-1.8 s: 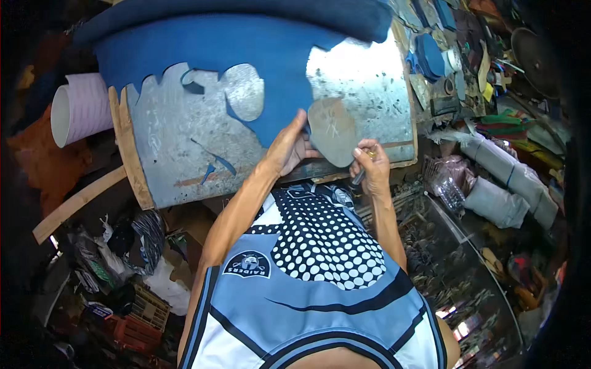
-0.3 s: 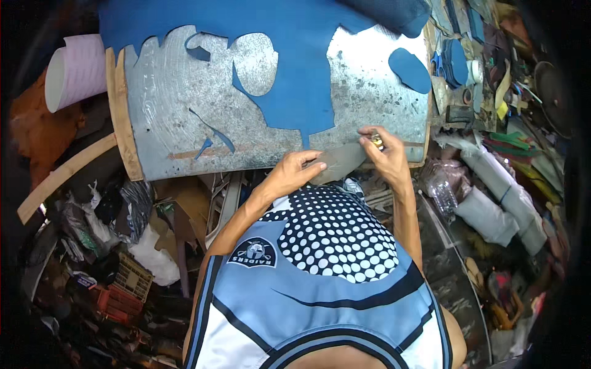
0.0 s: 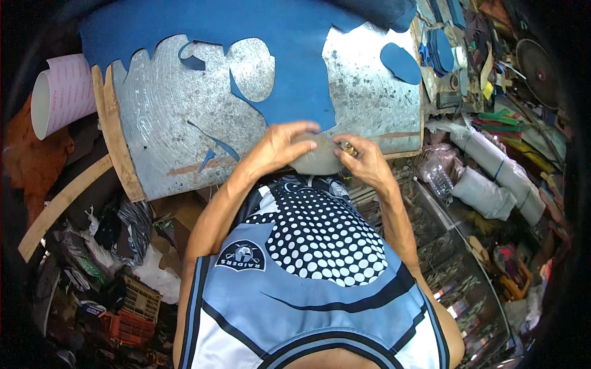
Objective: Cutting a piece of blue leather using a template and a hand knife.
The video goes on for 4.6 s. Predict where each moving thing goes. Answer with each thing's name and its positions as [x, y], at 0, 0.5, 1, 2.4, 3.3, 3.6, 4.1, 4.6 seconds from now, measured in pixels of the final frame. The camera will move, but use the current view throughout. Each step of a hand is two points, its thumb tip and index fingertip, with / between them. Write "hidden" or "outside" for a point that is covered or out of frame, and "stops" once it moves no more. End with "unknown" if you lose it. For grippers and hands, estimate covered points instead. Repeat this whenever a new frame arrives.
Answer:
grey sole-shaped template: [318, 155] [297, 96] stops
metal hand knife: [349, 149] [321, 134] [331, 117] [335, 116] hidden hidden [296, 127] [299, 137]
left hand: [312, 143]/[312, 129] [284, 119]/[270, 80] [280, 120]/[274, 85] [284, 120]/[286, 102] [340, 127]/[327, 96] [338, 127]/[325, 95] [341, 124]/[320, 98] [296, 102]/[302, 95]
right hand: [337, 151]/[334, 141] [313, 118]/[326, 96] [322, 116]/[329, 94] [326, 117]/[334, 101] [286, 103]/[291, 90] [288, 104]/[293, 93] [293, 128]/[296, 117] [299, 140]/[300, 126]

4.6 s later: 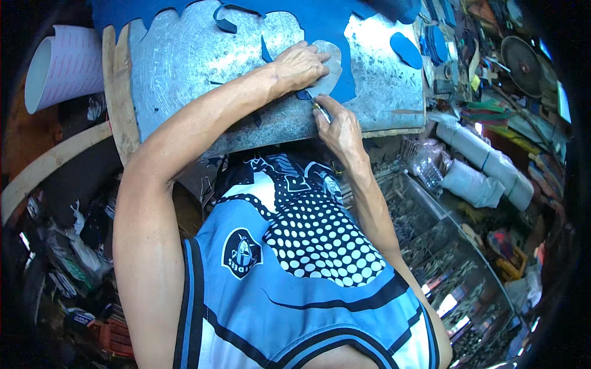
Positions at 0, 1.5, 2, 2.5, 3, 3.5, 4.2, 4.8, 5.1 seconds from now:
metal hand knife: [319, 110] [328, 100] [331, 96] [342, 71] [345, 59] [314, 59] [313, 57] stops
left hand: [313, 79]/[318, 73] [311, 82]/[317, 77] [308, 84]/[319, 71] [310, 86]/[320, 75] [308, 90]/[323, 78] [316, 93]/[314, 76] stops
right hand: [320, 112]/[319, 100] [343, 101]/[330, 93] [348, 93]/[333, 89] [354, 70]/[338, 67] [352, 57]/[341, 56] [326, 59]/[316, 53] [322, 55]/[310, 53] [324, 49]/[310, 47] [324, 47]/[311, 47]

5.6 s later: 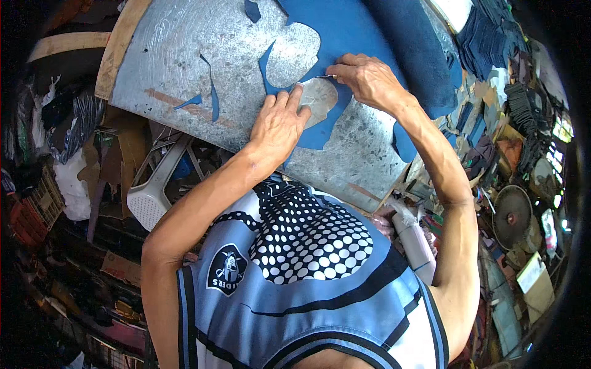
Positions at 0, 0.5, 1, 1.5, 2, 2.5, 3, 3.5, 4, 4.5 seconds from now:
metal hand knife: [331, 77] [336, 80] [343, 94] [340, 102] [334, 112] [325, 123] [326, 131] [336, 138] [337, 96] [345, 116]
left hand: [291, 121]/[302, 109] [289, 121]/[302, 108] [290, 119]/[306, 105] [297, 109]/[316, 98] [294, 106]/[316, 97] [297, 105]/[319, 98] [296, 109]/[320, 98] [289, 116]/[313, 96] [288, 120]/[290, 87] [285, 86]/[281, 66]
right hand: [344, 79]/[333, 71] [347, 85]/[337, 74] [348, 99]/[344, 87] [346, 108]/[343, 97] [336, 117]/[338, 107] [326, 124]/[330, 118] [326, 136]/[331, 126] [338, 142]/[338, 130] [333, 104]/[345, 85] [333, 115]/[345, 99]

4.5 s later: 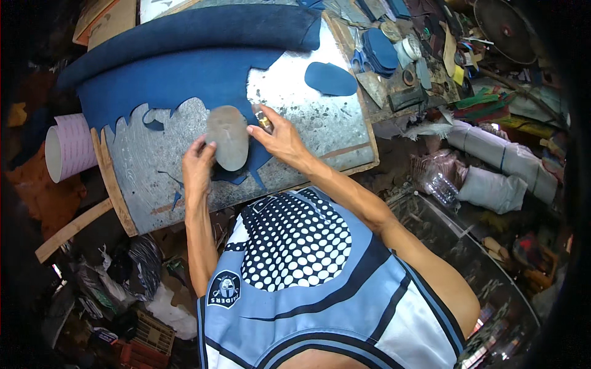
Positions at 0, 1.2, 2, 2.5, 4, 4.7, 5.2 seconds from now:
grey sole-shaped template: [227, 137] [327, 82] stops
metal hand knife: [263, 120] [260, 117] [280, 144] [290, 167] [250, 152] [233, 145] [267, 29]
large partly rolled blue leather hide: [199, 69] [199, 69] [199, 69] [199, 69] [179, 58] [155, 80] [147, 40]
jagged blue leather offcut: hidden [256, 154] [256, 154] [262, 170] hidden hidden hidden
left hand: [216, 143]/[208, 133] [251, 120]/[242, 104] [241, 121]/[233, 107] [244, 184]/[228, 161] [127, 69]/[119, 41] [111, 68]/[109, 49] [62, 71]/[60, 53]
right hand: [251, 130]/[254, 110] [266, 121]/[257, 110] [276, 151]/[278, 134] [281, 171]/[290, 167] [238, 134]/[249, 114] [223, 116]/[221, 113] [252, 26]/[248, 23]

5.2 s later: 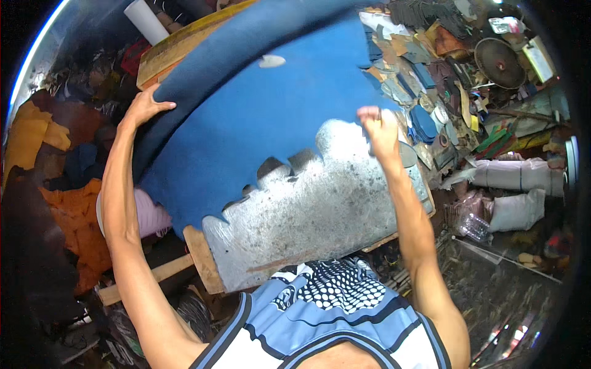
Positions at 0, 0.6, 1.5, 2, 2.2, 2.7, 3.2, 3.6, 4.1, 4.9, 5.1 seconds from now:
metal hand knife: [372, 120] [348, 128] [324, 136] [324, 190] [333, 176] [342, 181] [361, 203] [360, 203] [359, 204] [372, 200] [402, 193]
large partly rolled blue leather hide: [259, 106] [248, 135] [248, 132] [260, 171] [257, 170] [265, 168] stops
left hand: [172, 105]/[166, 86] [202, 108]/[174, 94] [194, 170]/[172, 148] [177, 207]/[162, 185] [184, 188]/[169, 166] [247, 181]/[232, 166] [339, 223]/[324, 198] [250, 196]/[227, 189] [295, 211]/[267, 209] [239, 181]/[220, 174] [244, 182]/[224, 177]
right hand: [363, 117]/[359, 114] [308, 25]/[313, 24] [312, 130]/[316, 130] [310, 190]/[319, 191] [316, 175]/[326, 178] [328, 179]/[342, 180] [347, 174]/[349, 183] [343, 179]/[347, 187] [341, 182]/[344, 191] [356, 177]/[357, 183] [389, 173]/[391, 175]

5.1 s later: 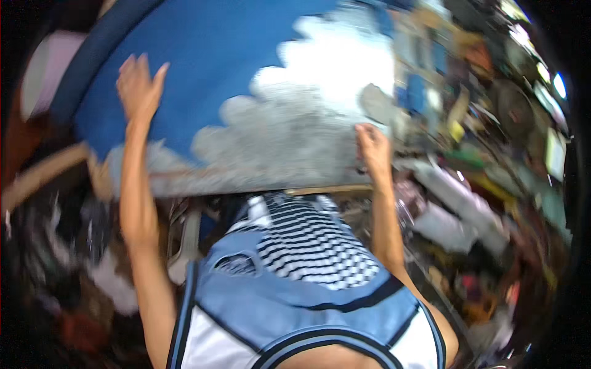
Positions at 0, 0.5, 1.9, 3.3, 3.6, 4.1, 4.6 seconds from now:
grey sole-shaped template: [377, 104] [382, 103] [269, 64] [300, 34] [299, 34] [286, 42] [283, 55]
metal hand knife: [363, 157] [393, 121] [317, 65] [333, 46] [331, 46] [321, 55] [321, 69]
large partly rolled blue leather hide: [194, 60] [194, 60] [194, 60] [202, 47] [199, 50] [192, 52] [193, 66]
left hand: [168, 66]/[146, 53] [293, 146]/[280, 113] [207, 121]/[189, 105] [105, 129]/[97, 134] [114, 135]/[112, 138] [103, 132]/[110, 143] [103, 141]/[107, 147]
right hand: [361, 127]/[359, 129] [376, 116]/[395, 101] [302, 65]/[303, 45] [316, 32]/[317, 32] [316, 33]/[318, 33] [302, 39]/[304, 39] [302, 52]/[306, 52]

